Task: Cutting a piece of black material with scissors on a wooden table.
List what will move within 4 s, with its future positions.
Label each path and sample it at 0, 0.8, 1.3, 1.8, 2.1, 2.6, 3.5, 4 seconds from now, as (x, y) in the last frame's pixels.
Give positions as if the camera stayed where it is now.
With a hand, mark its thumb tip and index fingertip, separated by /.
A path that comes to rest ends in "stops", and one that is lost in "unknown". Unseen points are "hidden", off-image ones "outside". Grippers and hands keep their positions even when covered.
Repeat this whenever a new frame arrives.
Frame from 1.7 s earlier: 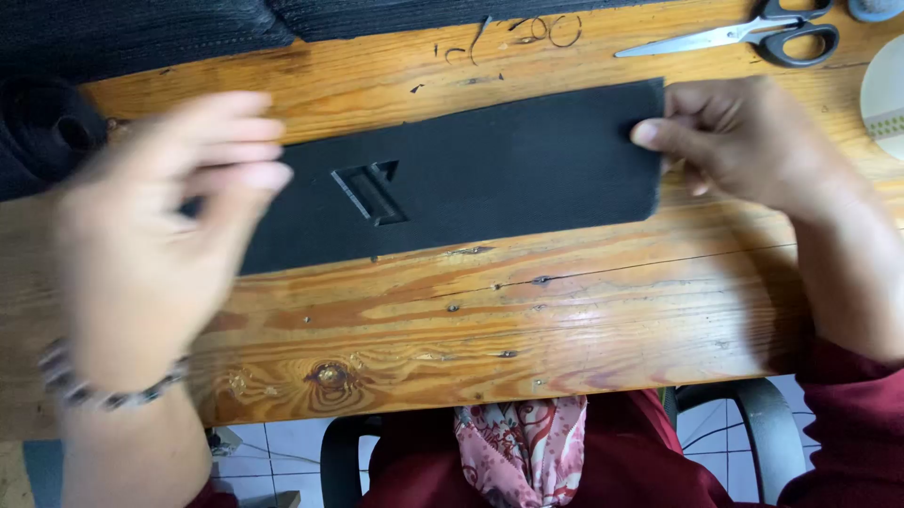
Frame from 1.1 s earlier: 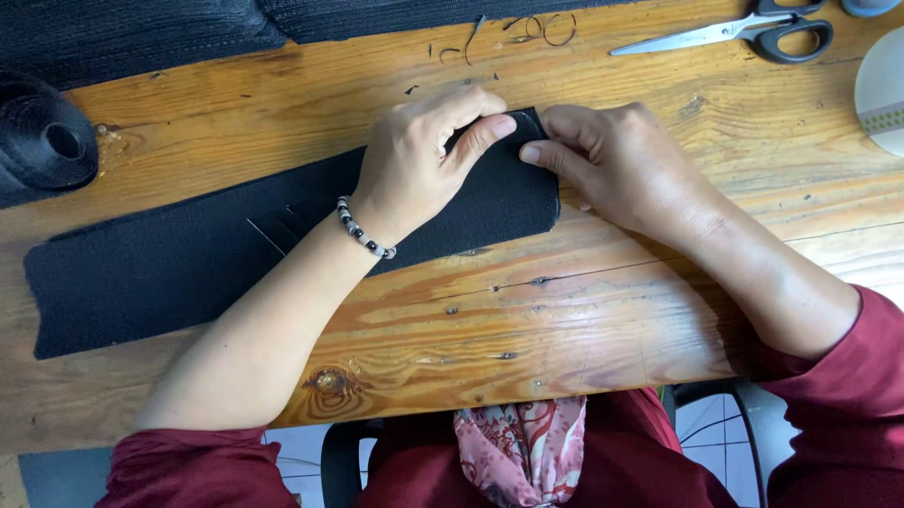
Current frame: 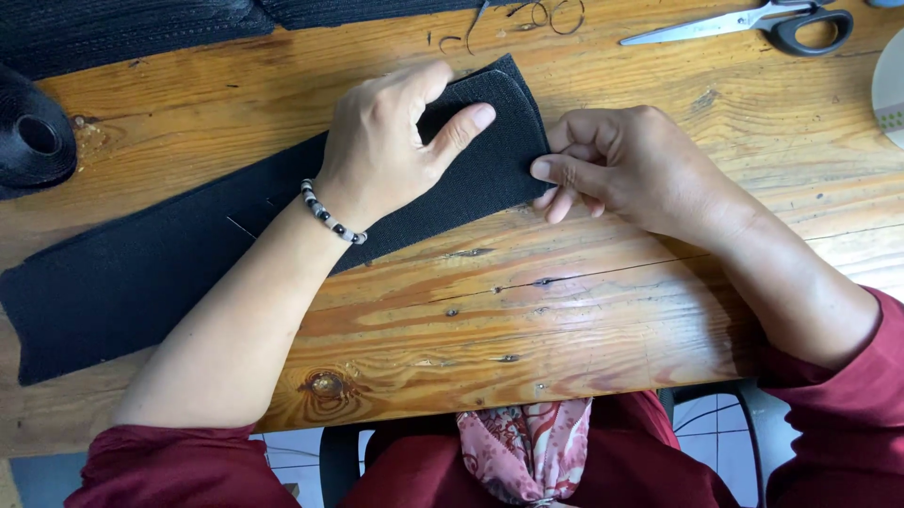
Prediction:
black-handled scissors: (756, 18) (756, 18) (707, 38) (651, 67) stops
left hand: (486, 109)/(429, 117) (482, 102)/(428, 107) (472, 89)/(410, 107) (470, 87)/(431, 83) (470, 86)/(427, 94) (442, 93)/(476, 113) (475, 120)/(486, 115) (482, 117)/(489, 108)
right hand: (533, 168)/(551, 185) (602, 92)/(604, 117) (753, 40)/(749, 19) (533, 178)/(541, 164) (520, 157)/(538, 164) (520, 159)/(541, 163) (523, 174)/(546, 112) (537, 159)/(541, 111)

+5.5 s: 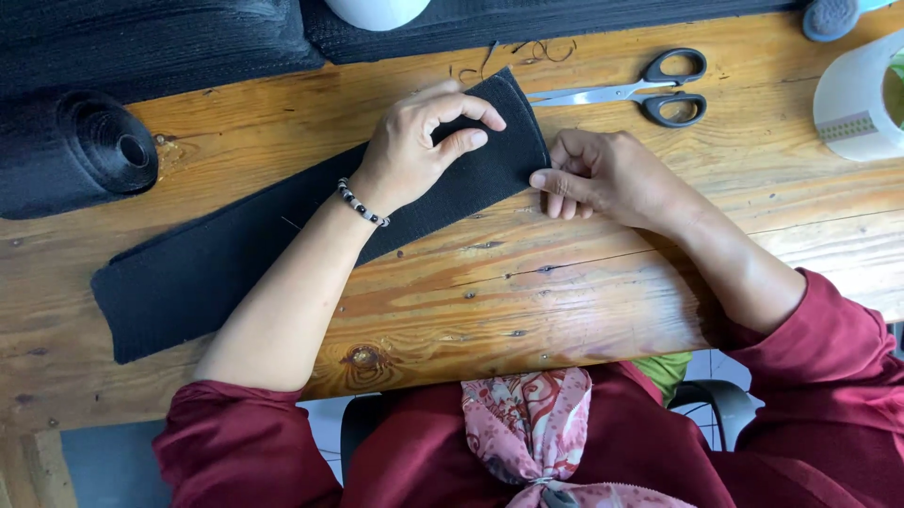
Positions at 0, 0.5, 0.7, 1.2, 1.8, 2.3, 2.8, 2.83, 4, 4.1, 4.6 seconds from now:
black-handled scissors: (630, 92) (630, 92) (630, 92) (630, 92) (630, 92) (629, 112) (593, 165) (589, 169) (556, 180) stops
left hand: (489, 132)/(496, 128) (489, 137)/(496, 135) (487, 137)/(492, 135) (482, 132)/(485, 135) (480, 130)/(481, 132) (472, 120)/(470, 122) (464, 115)/(462, 115) stops
right hand: (532, 178)/(553, 190) (535, 180)/(549, 193) (534, 177)/(550, 193) (534, 174)/(550, 185) (701, 121)/(701, 81) (673, 131)/(675, 103) (603, 225)/(602, 201) (598, 229)/(599, 207) (584, 248)/(577, 229) (584, 249)/(576, 228) (564, 237)/(574, 229)

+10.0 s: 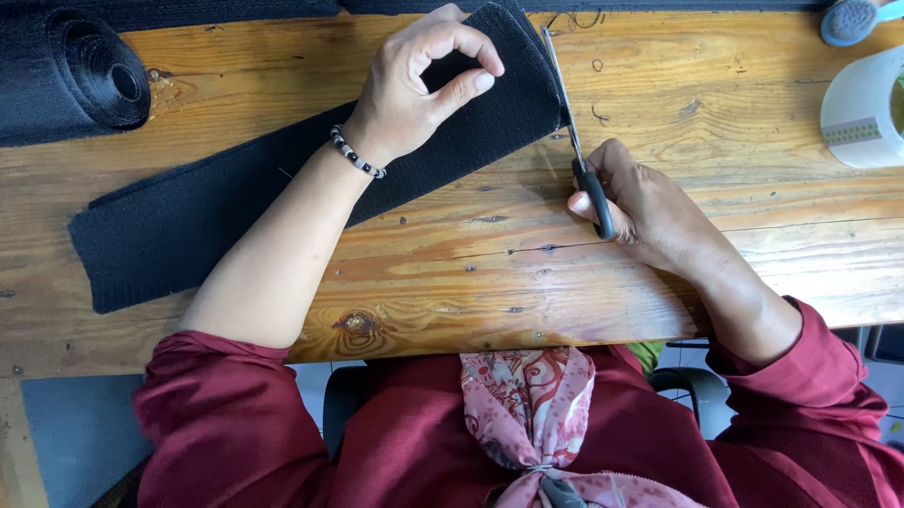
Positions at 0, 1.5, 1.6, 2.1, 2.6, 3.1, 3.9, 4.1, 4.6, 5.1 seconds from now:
left hand: (495, 67)/(490, 71) (497, 70)/(491, 73) (497, 66)/(492, 73) (501, 73)/(496, 80) (500, 73)/(496, 77) (507, 80)/(502, 86) stops

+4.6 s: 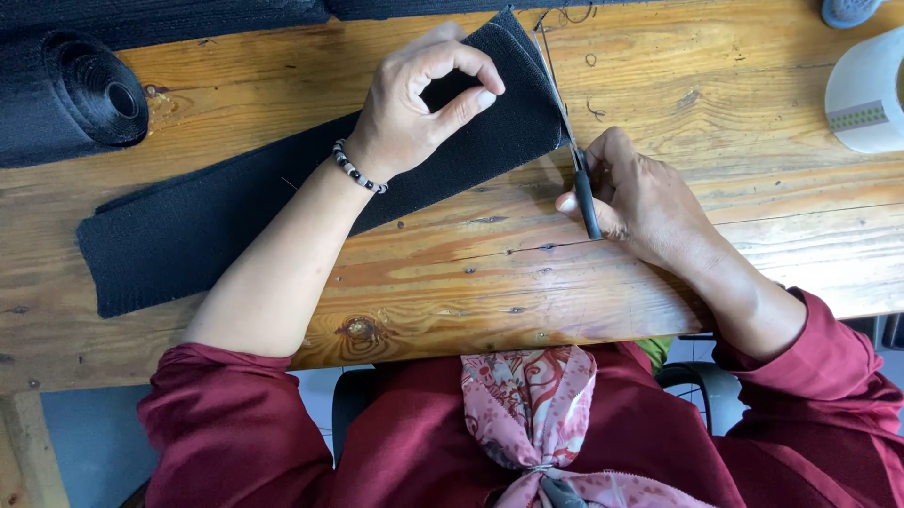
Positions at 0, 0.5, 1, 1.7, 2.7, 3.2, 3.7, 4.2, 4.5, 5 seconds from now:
black fabric strip: (316, 169) (315, 171) (319, 172) (332, 180) (341, 187) (337, 186) (340, 185) stops
left hand: (498, 87)/(493, 91) (495, 82)/(490, 89) (502, 93)/(498, 99) (504, 92)/(502, 96) (495, 98)/(501, 98) (494, 98)/(503, 98) (495, 98)/(502, 97) (501, 106)/(508, 105) stops

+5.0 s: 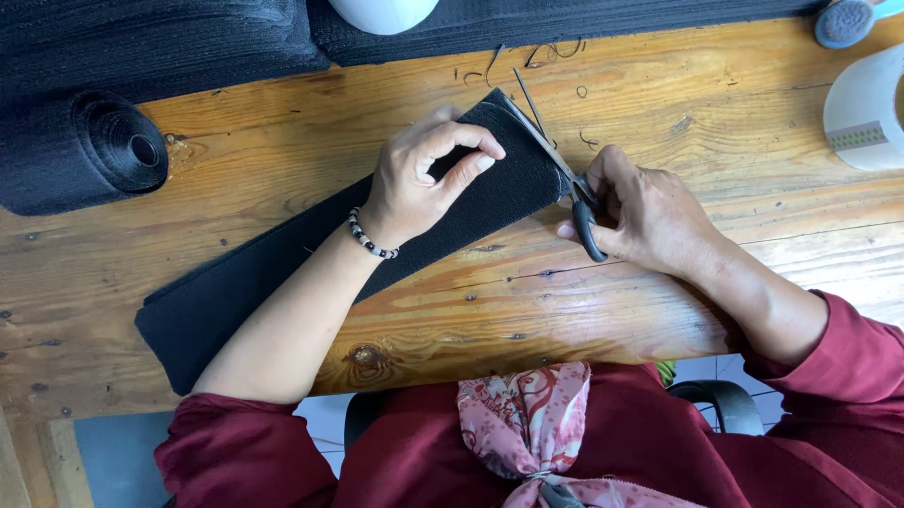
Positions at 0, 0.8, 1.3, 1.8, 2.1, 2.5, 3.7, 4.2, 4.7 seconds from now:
left hand: (494, 150)/(500, 153) (494, 151)/(500, 152) (496, 155)/(503, 161) (495, 155)/(502, 158) (497, 155)/(504, 157) (501, 159)/(508, 165) (504, 169)/(511, 172) stops

